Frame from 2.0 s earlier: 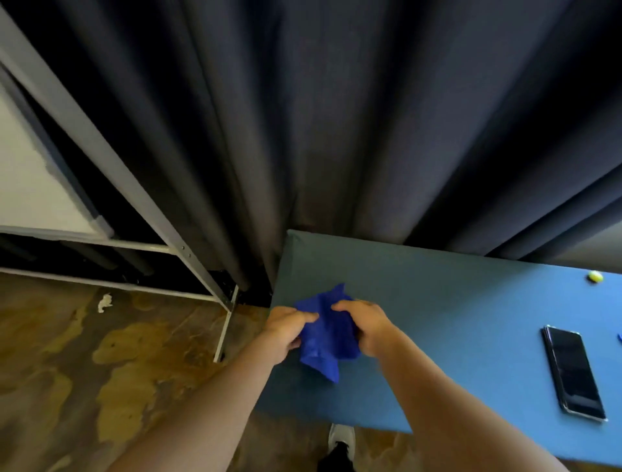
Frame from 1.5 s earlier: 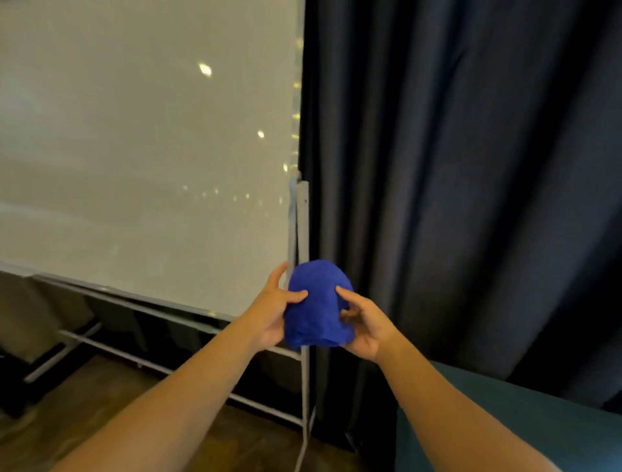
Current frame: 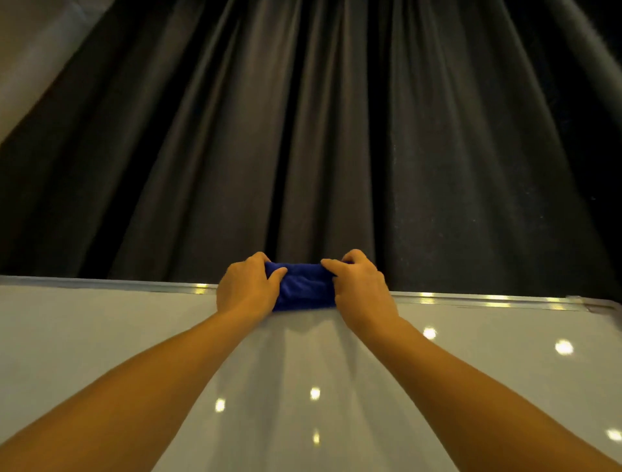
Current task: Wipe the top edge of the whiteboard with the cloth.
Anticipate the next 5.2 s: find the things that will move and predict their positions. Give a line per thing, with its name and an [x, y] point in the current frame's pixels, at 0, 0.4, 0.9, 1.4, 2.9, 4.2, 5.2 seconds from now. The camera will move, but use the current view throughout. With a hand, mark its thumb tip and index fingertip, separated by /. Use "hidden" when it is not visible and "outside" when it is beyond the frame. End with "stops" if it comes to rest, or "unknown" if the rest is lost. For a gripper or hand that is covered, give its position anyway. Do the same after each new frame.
blue cloth: [303, 287] [300, 287] [281, 302] [333, 307] [535, 327] [609, 340] outside
left hand: [284, 267]/[269, 267] [267, 281]/[265, 270] [276, 318]/[266, 304] [284, 328]/[265, 306] [356, 328]/[319, 308] [580, 395]/[517, 317] outside/[554, 366]
right hand: [338, 280]/[323, 256] [272, 313]/[284, 275] [250, 318]/[265, 289] [294, 316]/[322, 286] [481, 328]/[516, 305] [551, 356]/[593, 329] outside

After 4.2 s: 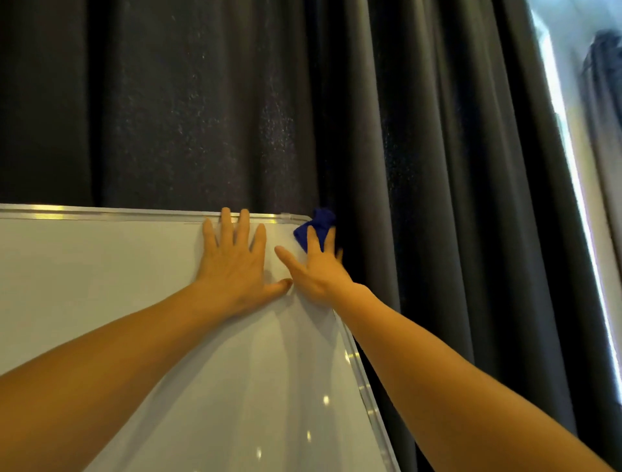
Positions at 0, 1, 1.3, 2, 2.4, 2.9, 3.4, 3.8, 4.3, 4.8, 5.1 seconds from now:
blue cloth: [318, 232] outside outside outside outside outside outside outside hidden outside hidden
left hand: [293, 275]/[262, 217] [310, 327]/[282, 256] [318, 352]/[291, 281] outside/[372, 455] outside outside outside outside outside outside outside
right hand: [280, 248]/[312, 226] [286, 471]/[343, 428] outside outside outside outside outside outside outside outside unknown

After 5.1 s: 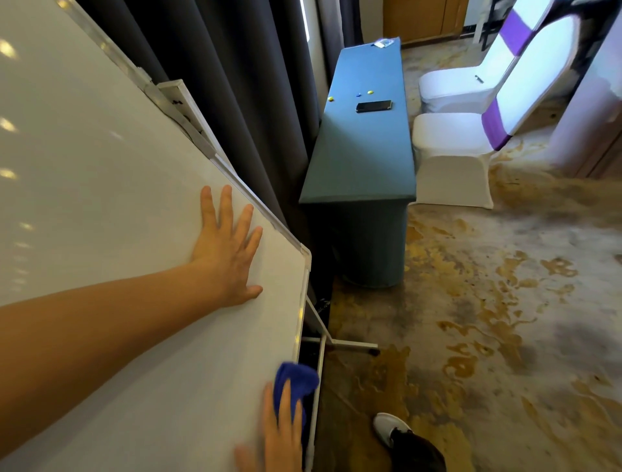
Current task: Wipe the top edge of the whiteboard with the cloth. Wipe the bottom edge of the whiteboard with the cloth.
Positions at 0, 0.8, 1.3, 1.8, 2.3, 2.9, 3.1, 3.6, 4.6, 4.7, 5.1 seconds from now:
blue cloth: [295, 389] [300, 367] [311, 364] [323, 373] [383, 389] [298, 408] [332, 427] outside outside outside outside
left hand: [267, 282]/[266, 217] [271, 287]/[275, 223] [293, 295]/[295, 256] outside [353, 455]/[352, 438] [330, 388]/[326, 380] [344, 368]/[332, 385] [312, 406]/[315, 416] outside outside outside
right hand: [232, 421]/[284, 367] [263, 386]/[293, 350] [307, 353]/[303, 344] [317, 364]/[312, 364] [376, 380]/[369, 386] [339, 406]/[335, 441] [360, 393]/[366, 433] [349, 432]/[346, 463] outside outside outside

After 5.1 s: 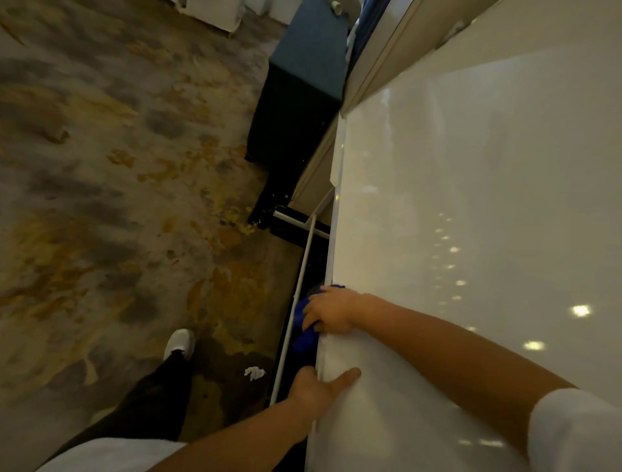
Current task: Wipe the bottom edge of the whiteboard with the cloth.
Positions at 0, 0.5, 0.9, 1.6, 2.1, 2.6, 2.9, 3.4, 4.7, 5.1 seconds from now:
blue cloth: [309, 316] [341, 206] [343, 183] [348, 113] [366, 96] [385, 85] [405, 69] [423, 54] outside outside
left hand: [358, 366]/[336, 374] [362, 251]/[341, 260] [357, 204]/[343, 219] [343, 118]/[349, 130] [350, 98]/[350, 113] [382, 85]/[379, 104] [388, 82]/[386, 92] [406, 71]/[411, 74] outside outside
right hand: [317, 325]/[305, 322] [347, 216]/[333, 210] [349, 187]/[338, 189] [354, 118]/[350, 120] [365, 100]/[368, 98] [378, 92]/[382, 87] [389, 81]/[399, 74] [407, 63]/[421, 61] outside outside

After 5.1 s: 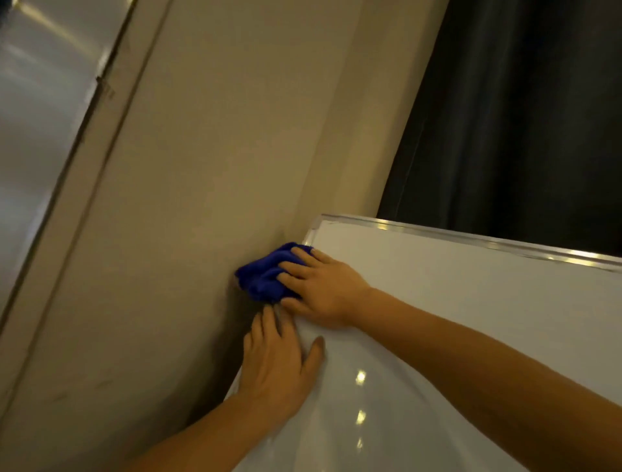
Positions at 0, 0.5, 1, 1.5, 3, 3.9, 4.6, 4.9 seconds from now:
blue cloth: [272, 272] [372, 204] [532, 228] outside outside hidden hidden hidden
left hand: [318, 334]/[287, 298] [337, 270]/[318, 229] [461, 262]/[435, 211] [574, 291]/[517, 224] outside unknown
right hand: [282, 296]/[279, 267] [362, 218]/[377, 201] [525, 229]/[539, 233] outside outside unknown

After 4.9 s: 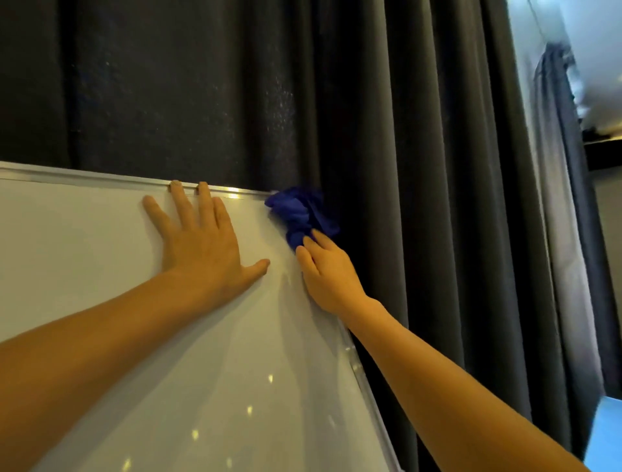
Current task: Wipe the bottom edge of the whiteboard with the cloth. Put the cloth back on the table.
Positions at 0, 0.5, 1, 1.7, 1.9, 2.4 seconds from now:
blue cloth: [303, 215] [385, 438] outside hidden hidden outside
left hand: [270, 256]/[214, 193] [399, 394]/[367, 355] outside outside outside outside
right hand: [301, 248]/[302, 238] [401, 457]/outside outside unknown

